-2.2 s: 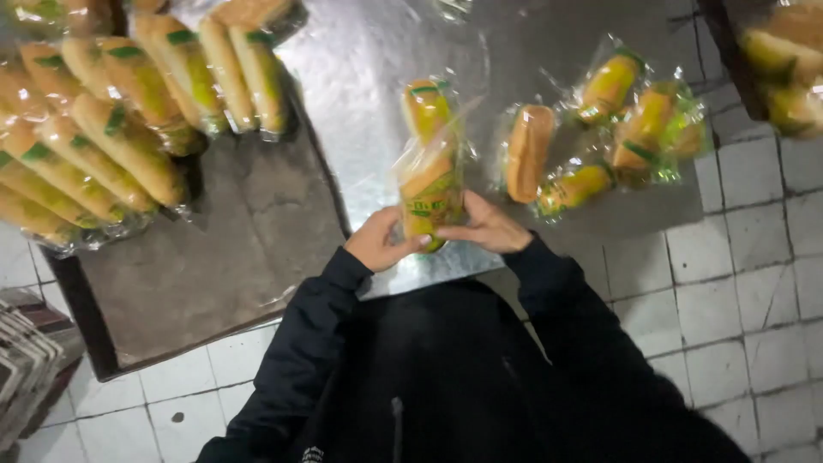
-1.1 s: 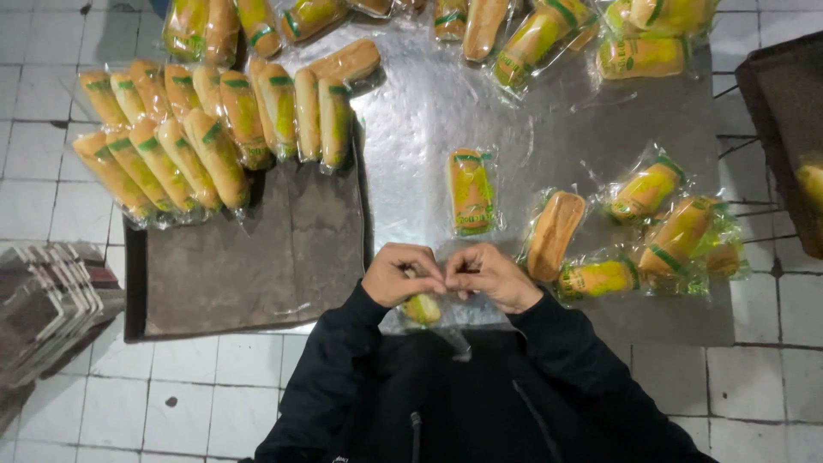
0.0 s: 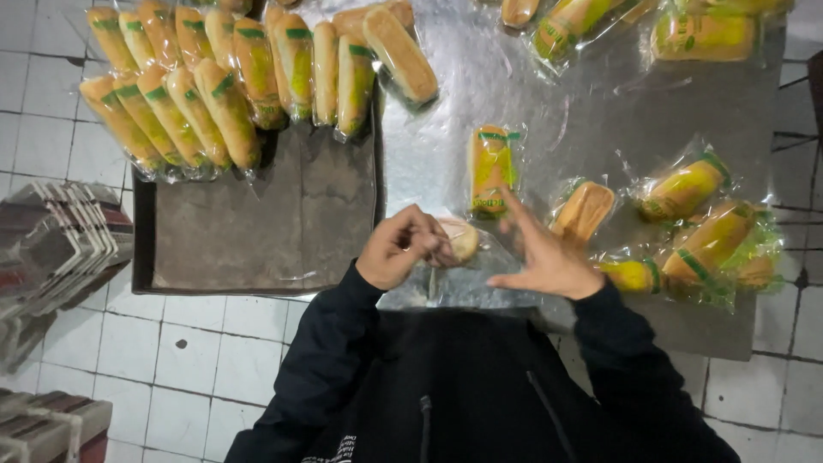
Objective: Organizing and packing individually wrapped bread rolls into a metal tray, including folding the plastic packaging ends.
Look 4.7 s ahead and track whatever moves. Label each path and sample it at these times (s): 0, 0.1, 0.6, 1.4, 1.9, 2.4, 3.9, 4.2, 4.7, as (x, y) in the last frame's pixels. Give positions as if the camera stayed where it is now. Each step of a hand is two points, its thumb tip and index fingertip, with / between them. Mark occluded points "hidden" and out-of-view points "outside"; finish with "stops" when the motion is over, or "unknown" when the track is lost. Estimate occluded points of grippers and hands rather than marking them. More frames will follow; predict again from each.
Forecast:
wrapped bread roll: (453, 242) (451, 240) (471, 144) (440, 159) (426, 144) (415, 141) (411, 145) (414, 139) (416, 148)
wrapped bread roll: (492, 170) (492, 170) (492, 170) (407, 170) (402, 150) (392, 141) stops
wrapped bread roll: (568, 23) (568, 23) (568, 23) (568, 23) (547, 35) (443, 147) (436, 148) (438, 143) (440, 153)
wrapped bread roll: (401, 54) (401, 54) (401, 54) (401, 54) (401, 54) (393, 42) (464, 178) stops
wrapped bread roll: (366, 21) (366, 21) (366, 21) (366, 21) (366, 21) (366, 21) (366, 24) (445, 18) outside
left hand: (440, 238)/(432, 241) (449, 242)/(438, 245) (426, 198)/(421, 202) (418, 177)/(391, 178) (439, 182)/(384, 161) (451, 182)/(379, 151) (459, 190)/(396, 154) stops
right hand: (478, 289)/(497, 175) (473, 284)/(469, 239) (509, 205)/(522, 230) (438, 207)/(436, 179) (533, 89)/(554, 72) (400, 95)/(389, 57) (393, 52)/(369, 0) (455, 41)/(457, 39) (502, 55)/(513, 39)

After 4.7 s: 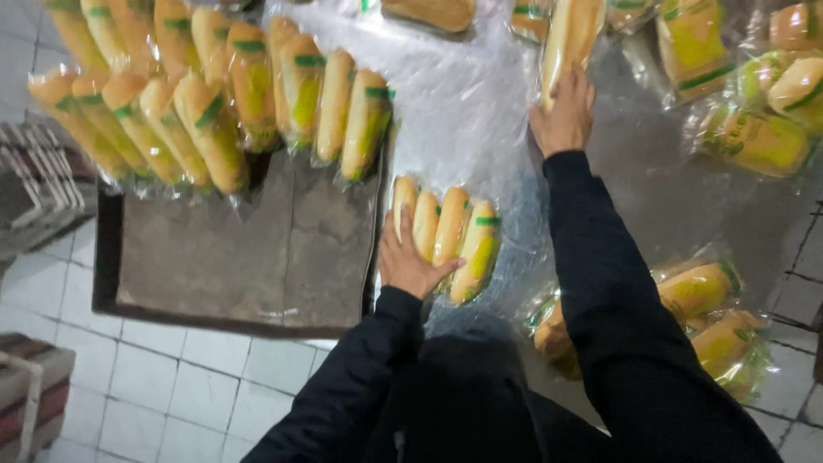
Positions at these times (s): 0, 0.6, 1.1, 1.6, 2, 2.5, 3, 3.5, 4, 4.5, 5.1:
wrapped bread roll: (426, 226) (428, 234) (389, 260) (233, 157) (271, 158) (266, 139) stops
wrapped bread roll: (405, 208) (405, 217) (362, 236) (207, 139) (240, 151) (234, 137) stops
wrapped bread roll: (450, 231) (450, 244) (423, 259) (255, 158) (297, 160) (293, 144) stops
wrapped bread roll: (476, 251) (477, 259) (458, 273) (299, 172) (334, 175) (323, 157) stops
wrapped bread roll: (570, 45) (502, 287) (482, 286) (317, 188) (362, 181) (363, 160) stops
left hand: (463, 260)/(403, 205) (465, 265)/(411, 206) (411, 310)/(358, 235) (254, 179)/(207, 130) (282, 242)/(299, 224) (316, 253)/(334, 226) (242, 68)/(228, 21) (309, 75)/(297, 17) (262, 115)/(282, 102) (254, 164)/(225, 128) (375, 218)/(369, 163)
right hand: (536, 108)/(553, 96) (524, 263)/(534, 231) (476, 290)/(511, 254) (308, 180)/(338, 142) (336, 226)/(355, 197) (364, 234)/(387, 201) (463, 280)/(470, 254) (465, 279)/(472, 257) (464, 276)/(474, 253) (470, 278)/(475, 260) (476, 262)/(480, 236)

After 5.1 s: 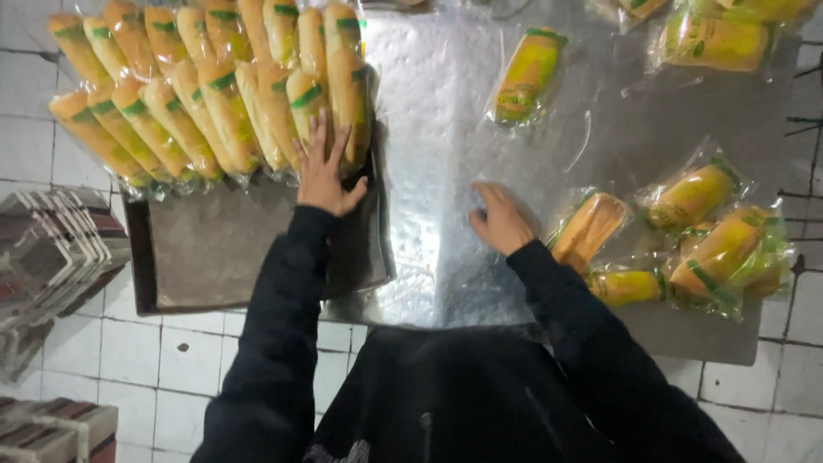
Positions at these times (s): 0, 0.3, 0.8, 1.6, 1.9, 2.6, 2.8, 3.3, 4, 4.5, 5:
wrapped bread roll: (527, 77) (521, 74) (436, 182) (433, 209) (419, 248) (405, 260) stops
wrapped bread roll: hidden hidden hidden (546, 181) (528, 211) (357, 313) (349, 342) (297, 370) (295, 393) (301, 370) (369, 309)
wrapped bread roll: hidden hidden hidden (466, 180) (464, 214) stops
wrapped bread roll: hidden hidden hidden (477, 102) (486, 144) stops
left hand: (369, 182)/(353, 125) (439, 205)/(436, 162) (439, 190)/(418, 156) (440, 220)/(415, 184) (423, 271)/(428, 253) (343, 305)/(340, 275) (306, 335)/(306, 296) (246, 336)/(263, 329) (248, 347)/(249, 343) (255, 324)/(254, 326) (351, 335)/(354, 323)
right hand: (474, 213)/(474, 188) (490, 118)/(502, 86) outside (464, 160)/(467, 112) (545, 232)/(537, 191) (371, 326)/(373, 279) (334, 353)/(358, 324) (314, 344)/(311, 315) (459, 450)/(466, 439) (349, 330)/(342, 334) (371, 327)/(377, 330)

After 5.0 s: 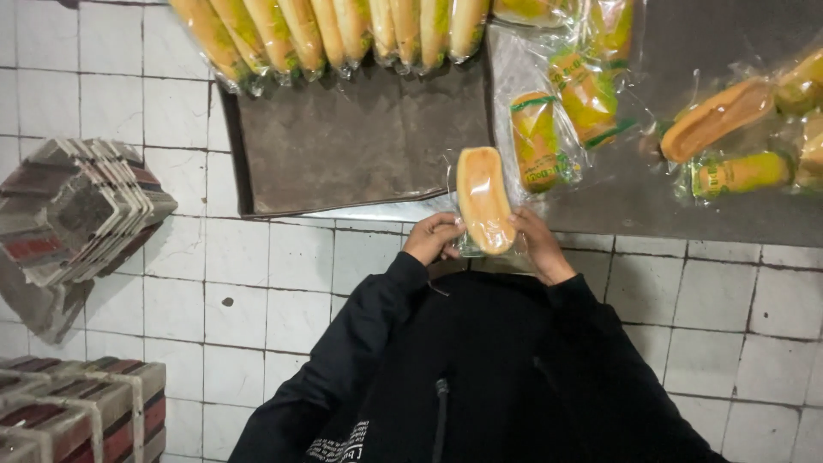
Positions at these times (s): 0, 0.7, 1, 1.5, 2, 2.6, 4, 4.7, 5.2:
wrapped bread roll: (536, 139) (491, 153) (515, 113) (505, 95) stops
wrapped bread roll: (485, 199) (494, 150) (533, 105) (543, 91) stops
wrapped bread roll: (585, 96) (585, 96) (585, 95) (574, 114) (495, 212) (432, 275) (468, 143) (574, 92) (576, 102)
wrapped bread roll: (610, 26) (610, 26) (610, 26) (610, 26) (610, 26) (610, 26) (610, 26) (610, 26) outside
left hand: (467, 228)/(461, 222) (528, 150)/(469, 145) (564, 129)/(487, 89) (593, 131)/(582, 92) (490, 177)/(482, 169) (436, 240)/(438, 238) (409, 195)/(407, 194) (493, 147)/(475, 132) (535, 130)/(521, 119)
right hand: (504, 205)/(503, 213) (499, 220)/(522, 166) (583, 143)/(615, 91) (635, 125)/(662, 72) (500, 191)/(504, 185) (461, 239)/(454, 255) (492, 208)/(514, 213) (556, 127)/(582, 102) (624, 59)/(669, 6)

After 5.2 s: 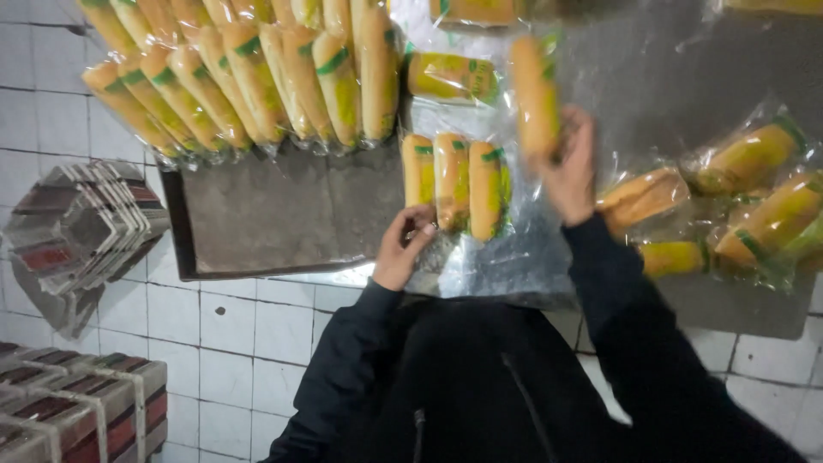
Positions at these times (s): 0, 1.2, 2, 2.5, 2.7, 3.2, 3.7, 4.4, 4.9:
wrapped bread roll: (419, 174) (419, 174) (419, 174) (419, 174) (419, 174) (419, 174) (446, 170) (437, 163) (318, 179)
wrapped bread roll: (451, 180) (451, 180) (451, 180) (451, 180) (451, 180) (451, 180) (470, 170) (463, 163) (353, 176)
wrapped bread roll: (485, 190) (485, 190) (485, 190) (485, 190) (485, 190) (485, 190) (500, 172) (491, 171) (382, 184)
wrapped bread roll: (536, 96) (313, 370) (307, 378) (323, 369) (379, 288) (567, 169) (532, 168) (520, 170) (417, 177)
wrapped bread roll: (640, 199) (640, 199) (640, 199) (640, 199) (640, 199) (640, 199) (640, 199) (551, 161) (457, 164)
left hand: (431, 227)/(427, 209) (334, 362)/(328, 350) (318, 358)/(309, 349) (267, 410)/(266, 400) (358, 333)/(358, 291) (403, 207)/(377, 180) (476, 211)/(436, 174) (471, 192)/(416, 157) (361, 227)/(305, 177)
right hand: (528, 154)/(569, 108) (336, 353)/(335, 346) (418, 367)/(465, 317) (383, 440)/(388, 427) (396, 343)/(443, 304) (520, 204)/(580, 192) (490, 223)/(532, 175) (526, 204)/(557, 177) (404, 207)/(467, 174)

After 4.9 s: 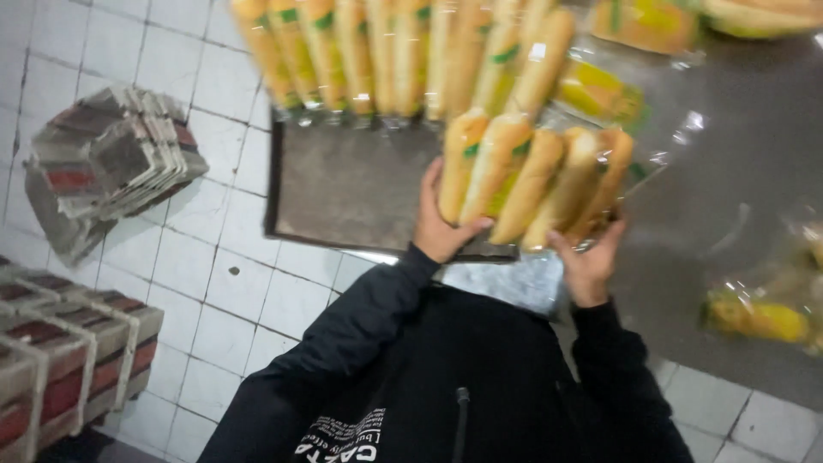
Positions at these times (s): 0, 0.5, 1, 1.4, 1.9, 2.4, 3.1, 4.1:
wrapped bread roll: (459, 165) (265, 111) stops
wrapped bread roll: (495, 170) (290, 114) stops
wrapped bread roll: (529, 186) (321, 119) stops
wrapped bread roll: (566, 188) (356, 119) (353, 126) stops
wrapped bread roll: (598, 93) (598, 93) (597, 87) (574, 162) (563, 237) (609, 281) (569, 304) (613, 220)
wrapped bread roll: (602, 184) (392, 115) (387, 125) stops
left hand: (491, 225)/(438, 159) (313, 143)/(266, 113) (251, 145)/(203, 118) (436, 192)/(442, 174) (592, 279)/(587, 250) (633, 246)/(640, 249) (642, 317)/(626, 299) (687, 256)/(658, 251)
right hand: (535, 214)/(607, 196) (366, 194)/(378, 125) (594, 98)/(646, 34) (564, 205)/(601, 179) (635, 280)/(634, 223) (678, 265)/(682, 269) (615, 314)/(620, 311) (681, 288)/(732, 204)

